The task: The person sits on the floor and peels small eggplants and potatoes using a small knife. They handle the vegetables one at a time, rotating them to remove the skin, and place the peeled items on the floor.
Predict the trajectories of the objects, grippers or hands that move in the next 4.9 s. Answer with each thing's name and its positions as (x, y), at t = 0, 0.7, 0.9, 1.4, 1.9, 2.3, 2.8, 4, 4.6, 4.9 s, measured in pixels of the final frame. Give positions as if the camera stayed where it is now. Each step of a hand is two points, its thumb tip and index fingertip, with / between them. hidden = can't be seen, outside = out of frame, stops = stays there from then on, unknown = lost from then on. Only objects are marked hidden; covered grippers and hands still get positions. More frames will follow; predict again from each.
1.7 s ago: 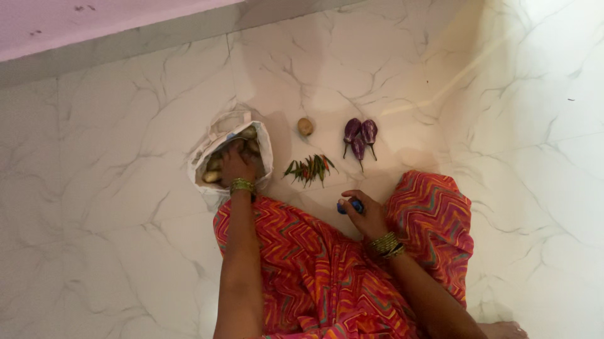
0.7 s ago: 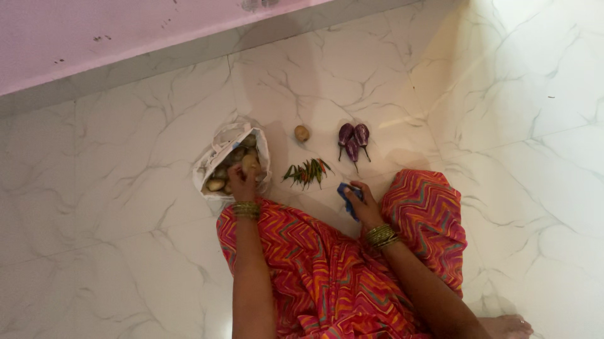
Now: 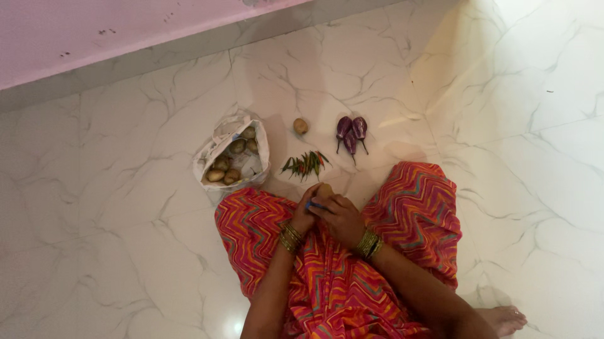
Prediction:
small blue cloth: (313, 204) (316, 195) (322, 187) (319, 188) (317, 190) (319, 191) (319, 190) (313, 193) (337, 198) (312, 198)
left hand: (323, 211)/(320, 183) (326, 207)/(317, 180) (328, 209)/(319, 182) (327, 208)/(318, 182) (326, 207)/(318, 181) (324, 201)/(313, 177) (323, 201)/(309, 176) (323, 202)/(312, 178) stops
right hand: (326, 214)/(312, 203) (329, 209)/(315, 196) (335, 202)/(321, 183) (335, 207)/(321, 189) (329, 208)/(318, 190) (332, 211)/(319, 193) (334, 210)/(321, 191) (327, 214)/(315, 196) (339, 202)/(332, 183) (328, 217)/(314, 197)

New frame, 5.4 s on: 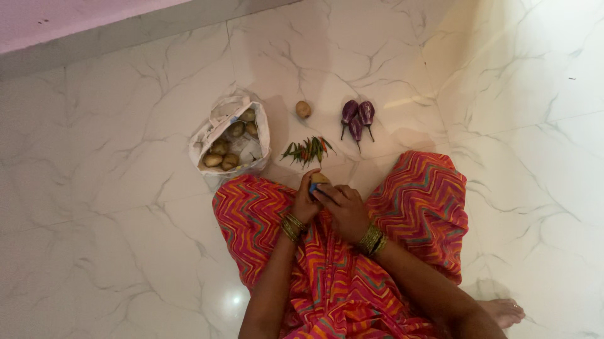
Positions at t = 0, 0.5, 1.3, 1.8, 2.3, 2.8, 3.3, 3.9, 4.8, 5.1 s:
small blue cloth: (314, 188) (325, 186) (322, 184) (315, 182) (312, 186) (317, 183) (343, 190) (336, 183) (316, 193) (330, 184)
left hand: (328, 195)/(320, 169) (311, 183)/(312, 166) (307, 177)/(327, 182) (309, 177)/(326, 180) (306, 180)/(323, 178) (307, 180)/(316, 169) (326, 189)/(317, 166) (329, 194)/(318, 175) (306, 178)/(323, 172) (308, 177)/(324, 187)
right hand: (330, 206)/(317, 189) (335, 201)/(323, 179) (337, 199)/(323, 177) (334, 201)/(317, 183) (328, 204)/(313, 187) (329, 204)/(315, 186) (343, 188)/(338, 172) (343, 193)/(336, 170) (331, 206)/(317, 189) (337, 195)/(326, 174)

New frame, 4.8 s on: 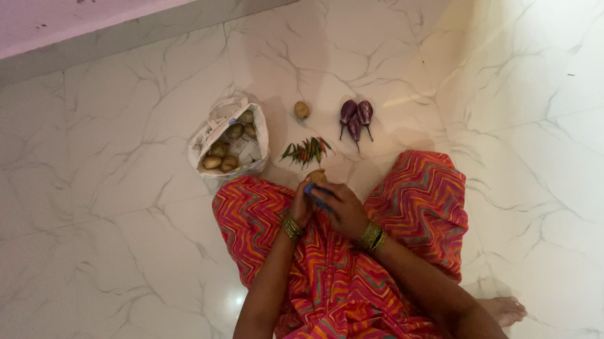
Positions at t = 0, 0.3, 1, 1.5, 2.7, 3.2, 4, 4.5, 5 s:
small blue cloth: (314, 192) (328, 183) (323, 185) (333, 187) (338, 176) (345, 174) (334, 176) (319, 181) (307, 177)
left hand: (305, 177)/(321, 171) (307, 176)/(323, 186) (302, 175)/(319, 183) (299, 175)/(317, 177) (297, 171)/(318, 175) (302, 173)/(328, 184) (302, 175)/(326, 178) (302, 178)/(317, 177) (297, 179)/(315, 179)
right hand: (329, 205)/(315, 188) (336, 194)/(324, 173) (331, 198)/(321, 177) (335, 189)/(328, 170) (338, 190)/(337, 163) (347, 179)/(346, 162) (330, 182)/(331, 165) (327, 190)/(316, 172) (317, 189)/(311, 174)

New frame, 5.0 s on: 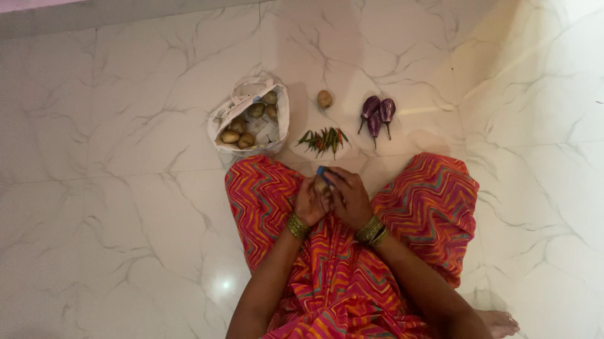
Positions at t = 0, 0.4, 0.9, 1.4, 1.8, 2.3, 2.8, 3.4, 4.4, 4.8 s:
small blue cloth: (324, 174) (317, 180) (317, 181) (323, 178) (339, 179) (344, 184) (336, 172) (323, 183) (352, 178) (354, 179)
left hand: (311, 174)/(330, 177) (309, 174)/(326, 177) (306, 175)/(330, 180) (308, 177)/(330, 179) (309, 173)/(335, 185) (308, 175)/(332, 179) (317, 177)/(334, 180) (311, 175)/(327, 177) (314, 175)/(331, 176) (321, 181)/(331, 171)
right hand: (332, 187)/(328, 171) (333, 200)/(321, 183) (330, 199)/(321, 184) (333, 197)/(326, 180) (343, 189)/(338, 171) (343, 186)/(340, 171) (343, 189)/(339, 172) (333, 203)/(324, 183) (356, 178)/(350, 169) (352, 193)/(351, 166)

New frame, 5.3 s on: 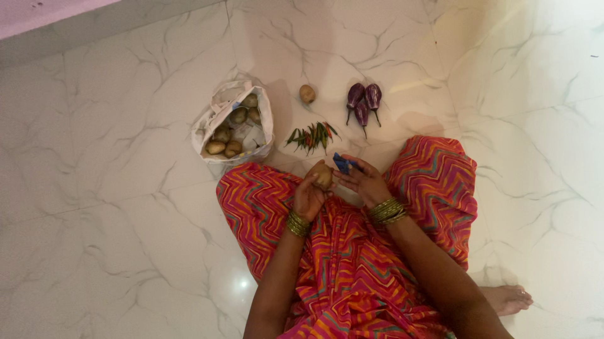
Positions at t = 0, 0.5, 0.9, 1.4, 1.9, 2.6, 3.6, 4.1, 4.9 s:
small blue cloth: (343, 165) (309, 184) (314, 179) (316, 177) (322, 174) (309, 177) (316, 180) (338, 174) (340, 173)
left hand: (313, 175)/(323, 161) (305, 169)/(323, 166) (304, 167)/(322, 170) (297, 167)/(320, 165) (303, 168)/(324, 173) (299, 169)/(317, 169) (300, 167)/(319, 171) (314, 169)/(325, 163) (337, 183)/(324, 162)
right hand: (348, 169)/(344, 157) (324, 197)/(312, 180) (327, 193)/(317, 178) (328, 191)/(317, 172) (333, 189)/(321, 169) (327, 195)/(313, 179) (329, 193)/(316, 175) (338, 178)/(332, 162) (345, 177)/(335, 160)

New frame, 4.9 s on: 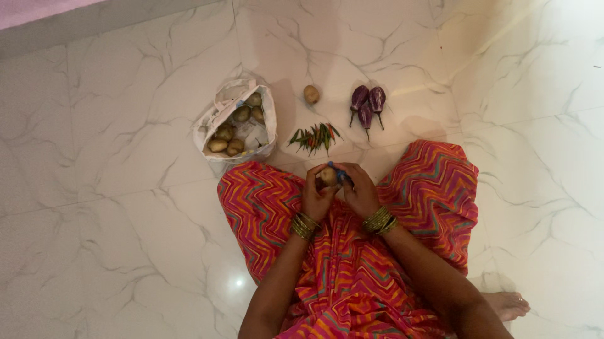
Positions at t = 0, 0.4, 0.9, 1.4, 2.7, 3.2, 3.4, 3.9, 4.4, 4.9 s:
large brown potato: (327, 176) (316, 163) (282, 105) (289, 100) stops
small pale oval potato: (218, 145) (218, 145) (218, 145) (218, 145) (319, 171) (325, 175) (320, 172) (319, 174) (320, 172) (324, 181)
left hand: (338, 185)/(325, 164) (326, 167)/(312, 155) (294, 106)/(275, 102) (298, 134)/(276, 120) (325, 182)/(322, 163) (325, 178)/(330, 164) (321, 174)/(324, 159) (318, 175)/(317, 163) (314, 167)/(323, 162) (316, 171)/(329, 165)

